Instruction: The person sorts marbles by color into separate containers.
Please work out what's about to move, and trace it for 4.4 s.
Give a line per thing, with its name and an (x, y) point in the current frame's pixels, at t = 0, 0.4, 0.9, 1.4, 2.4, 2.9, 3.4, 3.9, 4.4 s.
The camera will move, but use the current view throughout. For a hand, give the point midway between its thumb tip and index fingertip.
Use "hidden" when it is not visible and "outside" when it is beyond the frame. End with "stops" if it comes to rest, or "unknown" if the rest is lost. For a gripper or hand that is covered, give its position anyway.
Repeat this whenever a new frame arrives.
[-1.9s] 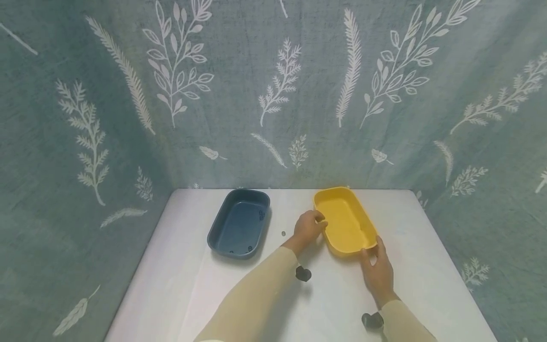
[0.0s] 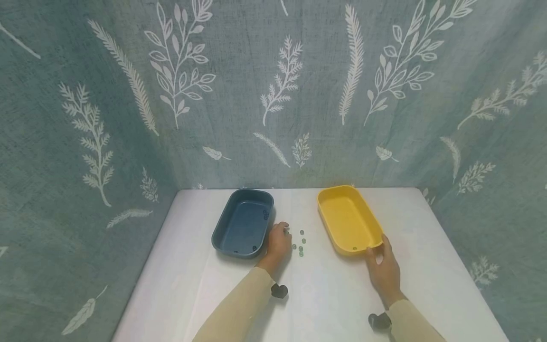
green glass marble: hidden (288, 232) (291, 233) (295, 229) (315, 216) (321, 211) (326, 212) (329, 215) (332, 214)
left hand: (283, 229) (284, 227) (286, 229) (289, 227) (308, 215) (313, 209) (318, 210) stops

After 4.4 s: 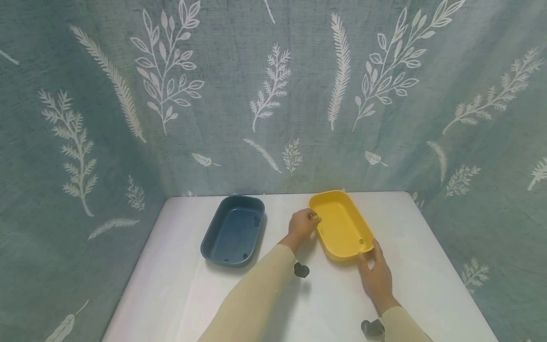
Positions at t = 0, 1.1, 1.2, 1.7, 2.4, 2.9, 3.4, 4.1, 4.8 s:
green glass marble: (319, 219) (335, 237) stops
left hand: (311, 217) (306, 214) (304, 216) (294, 226) (282, 243) (280, 248) (281, 250) (280, 249) (284, 242)

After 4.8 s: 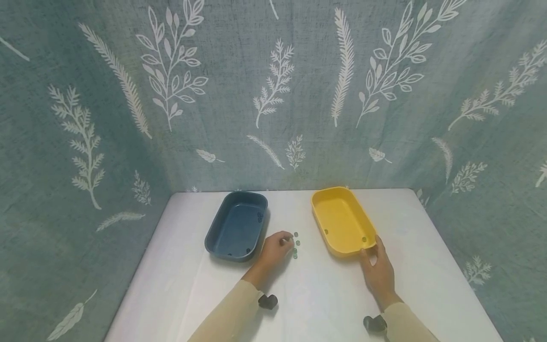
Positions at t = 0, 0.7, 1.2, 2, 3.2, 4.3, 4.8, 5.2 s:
green glass marble: (291, 239) (306, 228) (314, 224) (323, 226) (362, 237) stops
left hand: (286, 238) (300, 228) (307, 224) (315, 224) (311, 226) (292, 239) (291, 249) (291, 253)

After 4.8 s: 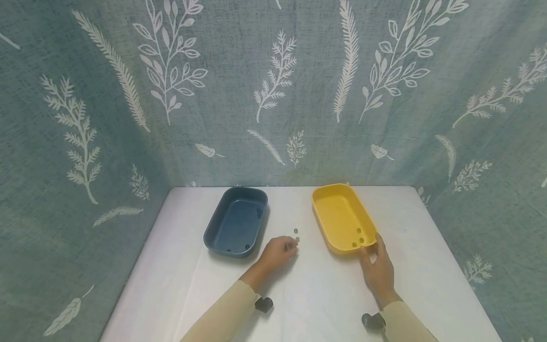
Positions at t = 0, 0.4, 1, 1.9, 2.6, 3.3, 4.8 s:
green glass marble: hidden (297, 253) (299, 253) (304, 248) (321, 239) (330, 238) (336, 209)
left hand: (290, 246) (291, 250) (294, 254) (299, 248) (315, 239) (325, 237) (299, 229)

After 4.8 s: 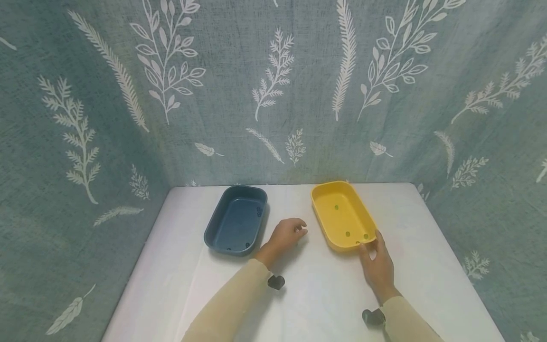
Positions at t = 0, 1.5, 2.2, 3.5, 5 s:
green glass marble: hidden (299, 234) (298, 234) (310, 222) (321, 212)
left hand: (299, 227) (295, 234) (293, 234) (303, 224) (315, 212)

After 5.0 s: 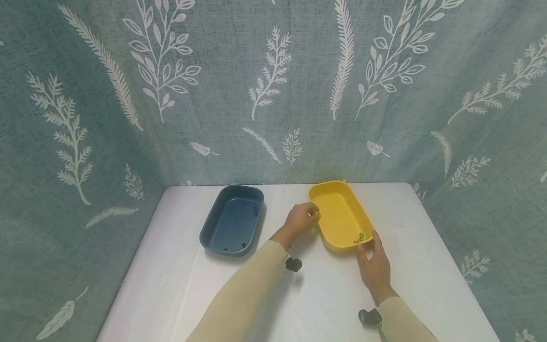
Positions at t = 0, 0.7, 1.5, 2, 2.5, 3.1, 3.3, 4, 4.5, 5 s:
green glass marble: (318, 214) (318, 214) (335, 241) stops
green glass marble: hidden hidden (289, 247) hidden hidden (291, 246) (291, 245) (295, 242) (305, 240) (317, 236)
left hand: (312, 213) (311, 213) (300, 221) (291, 229) (286, 237) (285, 244) (284, 244) (289, 241) (299, 238) (310, 235)

